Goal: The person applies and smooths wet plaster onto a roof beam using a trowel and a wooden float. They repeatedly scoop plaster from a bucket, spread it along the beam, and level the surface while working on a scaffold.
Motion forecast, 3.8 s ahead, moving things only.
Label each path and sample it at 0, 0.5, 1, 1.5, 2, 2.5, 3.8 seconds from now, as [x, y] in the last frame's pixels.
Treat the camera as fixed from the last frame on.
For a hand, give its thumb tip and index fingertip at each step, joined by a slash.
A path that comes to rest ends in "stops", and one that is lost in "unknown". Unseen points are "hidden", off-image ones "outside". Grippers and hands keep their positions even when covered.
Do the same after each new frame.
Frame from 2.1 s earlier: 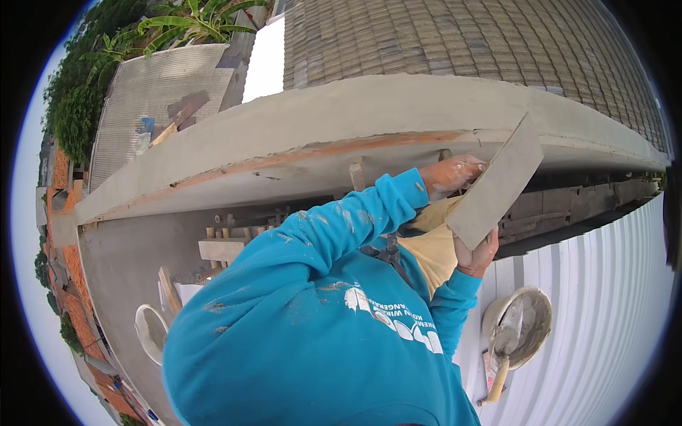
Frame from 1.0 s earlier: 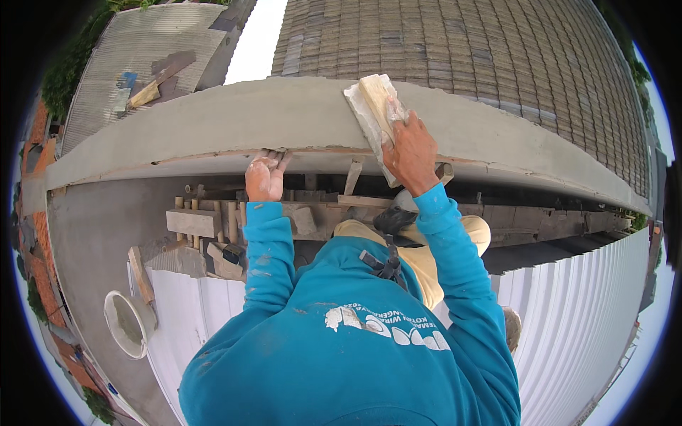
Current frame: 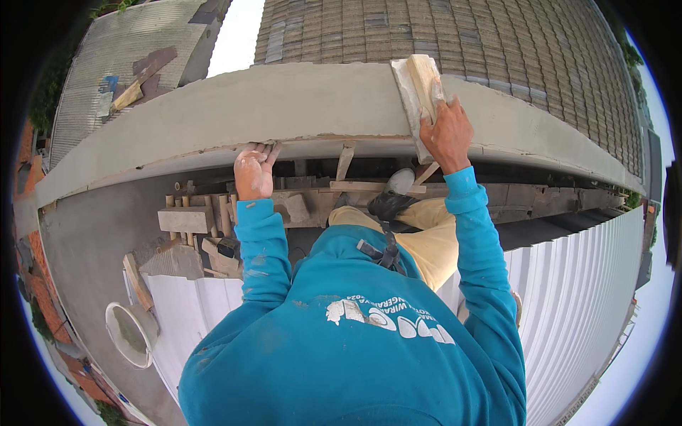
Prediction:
wooden plastering float: [420, 106] [462, 111] [306, 108] [386, 111] [418, 103] [433, 106] [553, 137]
left hand: [263, 156]/[262, 135] [255, 157]/[253, 138] [251, 155]/[252, 132] [251, 159]/[249, 153] [251, 159]/[249, 153] [249, 157]/[248, 147] [238, 162]/[241, 145]
right hand: [419, 120]/[429, 112] [468, 121]/[478, 115] [309, 126]/[311, 109] [392, 125]/[401, 114] [425, 117]/[433, 107] [437, 122]/[445, 113] [554, 140]/[561, 144]

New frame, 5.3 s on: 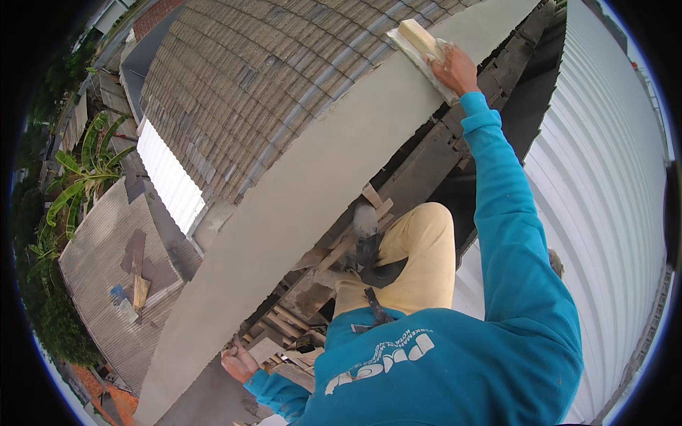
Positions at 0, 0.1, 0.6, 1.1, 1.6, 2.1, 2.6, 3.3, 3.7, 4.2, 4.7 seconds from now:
wooden plastering float: [424, 60] [381, 91] [444, 60] [419, 76] [424, 92] [418, 136] [423, 59] [434, 53] [433, 58] [257, 274] [439, 59]
left hand: [238, 350]/[236, 347] [235, 348]/[234, 345] [229, 339]/[233, 346] [228, 349]/[229, 353] [232, 351]/[231, 352] [232, 352]/[233, 353] [229, 347]/[231, 351] [227, 356]/[228, 357] [234, 351]/[233, 351] stops
right hand: [427, 58]/[439, 43] [388, 95]/[399, 78] [449, 59]/[460, 48] [427, 81]/[435, 69] [429, 94]/[437, 74] [425, 141]/[437, 123] [423, 58]/[435, 50] [440, 59]/[447, 47] [436, 57]/[445, 45] [276, 279]/[265, 268] [437, 59]/[447, 48]

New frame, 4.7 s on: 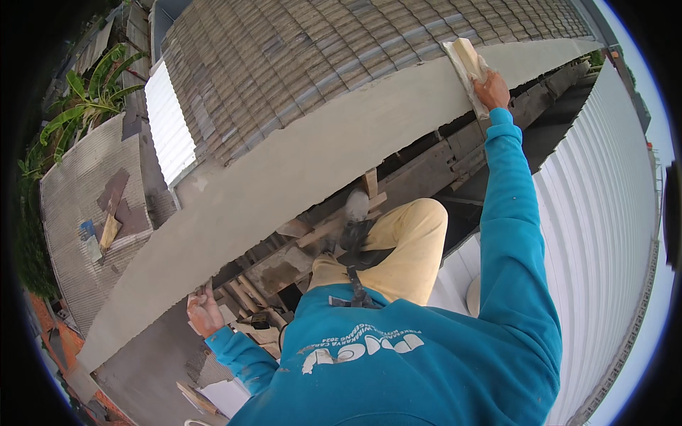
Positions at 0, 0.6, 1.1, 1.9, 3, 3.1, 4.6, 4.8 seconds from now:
wooden plastering float: [470, 77] [234, 219] [485, 105] [412, 221] [357, 232] [363, 230] [349, 218] [345, 214]
metal trowel with wooden handle: [496, 309] [496, 309] [496, 309] [496, 309] [496, 309] [496, 309] [507, 321] [530, 329]
left hand: [201, 298]/[200, 291] [206, 294]/[195, 270] [205, 292]/[197, 270] [196, 267]/[202, 266] [302, 271]/[302, 251] [308, 267]/[310, 249] [317, 244]/[326, 225] [311, 238]/[321, 222]
right hand: [468, 76]/[479, 70] [253, 228]/[249, 217] [483, 104]/[498, 98] [431, 227]/[418, 212] [367, 231]/[354, 223] [373, 233]/[360, 224] [504, 340]/[514, 346] [517, 351]/[526, 356]

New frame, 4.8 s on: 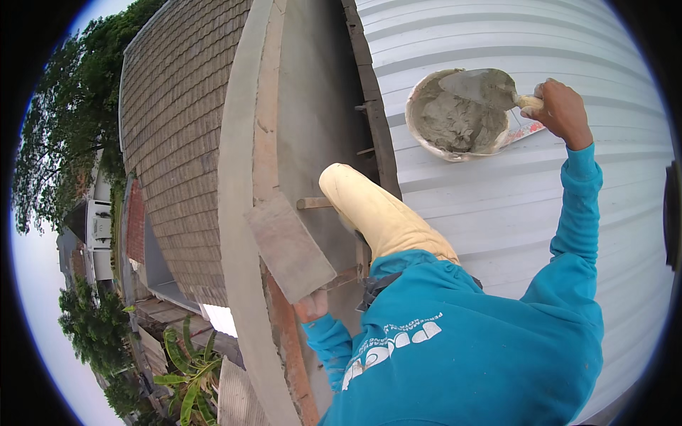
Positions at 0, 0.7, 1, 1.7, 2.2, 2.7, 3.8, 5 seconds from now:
wooden plastering float: [290, 246] [294, 258] [294, 251] [307, 207] [287, 217] [272, 246] [316, 228] [255, 277]
metal trowel with wooden handle: [490, 89] [476, 107] [474, 114] [413, 104] [371, 149] [486, 110] [481, 114] [481, 114]
left hand: [288, 277]/[289, 264] [292, 283]/[292, 268] [292, 280]/[293, 265] [321, 235]/[314, 221] [280, 239]/[291, 222] [276, 268]/[277, 247] [328, 267]/[333, 245] [311, 374]/[307, 371]
right hand: [528, 113]/[540, 101] [505, 105]/[515, 96] [504, 111]/[519, 110] [475, 134]/[473, 115] [430, 162]/[410, 144] [524, 125]/[526, 111] [329, 209]/[316, 216] [262, 267]/[249, 251]

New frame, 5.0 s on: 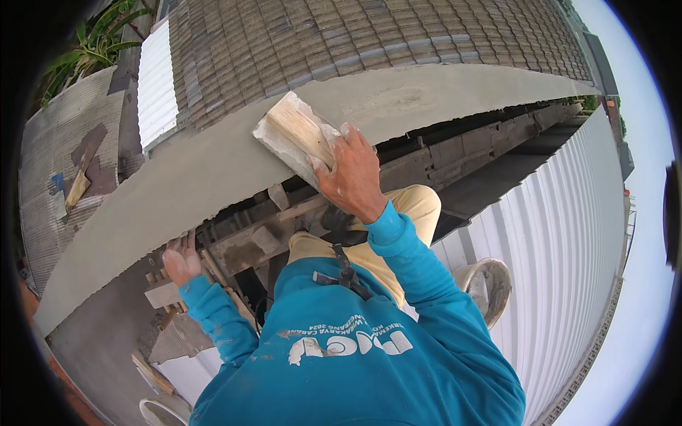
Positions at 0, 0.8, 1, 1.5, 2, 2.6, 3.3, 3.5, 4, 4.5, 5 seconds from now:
wooden plastering float: [304, 141] [360, 110] [274, 148] [388, 93] [405, 90] [504, 93] [324, 115] [229, 167] [446, 82] [478, 91] [271, 130]
left hand: [172, 239]/[170, 229] [170, 240]/[172, 229] [169, 237]/[171, 226] [169, 240]/[171, 227] [162, 239]/[167, 228] [162, 251]/[164, 238] [174, 244]/[171, 230] [175, 239]/[172, 226] [172, 238]/[172, 228] [171, 248]/[171, 236] [177, 240]/[175, 228]
right hand: [326, 152]/[343, 126] [366, 115]/[382, 108] [283, 158]/[296, 142] [393, 102]/[403, 97] [406, 104]/[414, 96] [507, 94]/[516, 94] [331, 122]/[347, 109] [232, 186]/[239, 166] [448, 79]/[456, 73] [478, 85]/[484, 83] [278, 139]/[293, 124]

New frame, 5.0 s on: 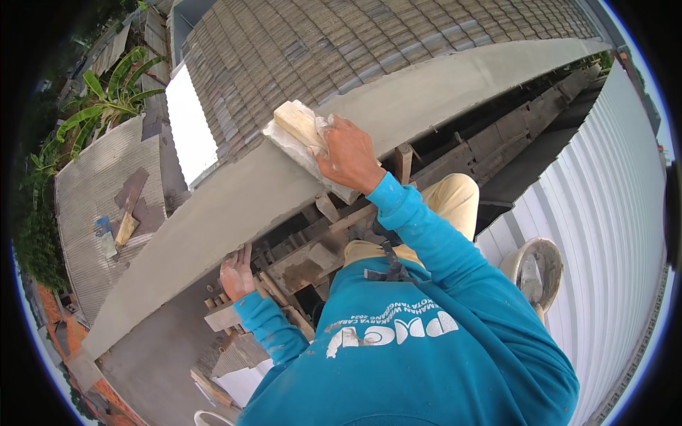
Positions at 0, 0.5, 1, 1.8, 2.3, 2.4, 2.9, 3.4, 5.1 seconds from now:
wooden plastering float: [307, 147] [304, 122] [511, 65] [343, 126] [230, 232] [209, 265] [350, 163] [382, 198] [187, 238]
left hand: [233, 257]/[230, 247] [224, 255]/[223, 243] [226, 262]/[226, 252] [237, 255]/[232, 243] [234, 246]/[233, 236] [235, 240]/[232, 230] [250, 251]/[251, 245] [349, 247]/[382, 230] [191, 242]/[185, 256]
right hand: [315, 154]/[326, 138] [320, 126]/[320, 107] [507, 55]/[512, 66] [338, 121]/[362, 114] [220, 237]/[231, 217] [202, 256]/[217, 236] [366, 166]/[353, 162] [385, 202]/[349, 190] [441, 198]/[422, 187]

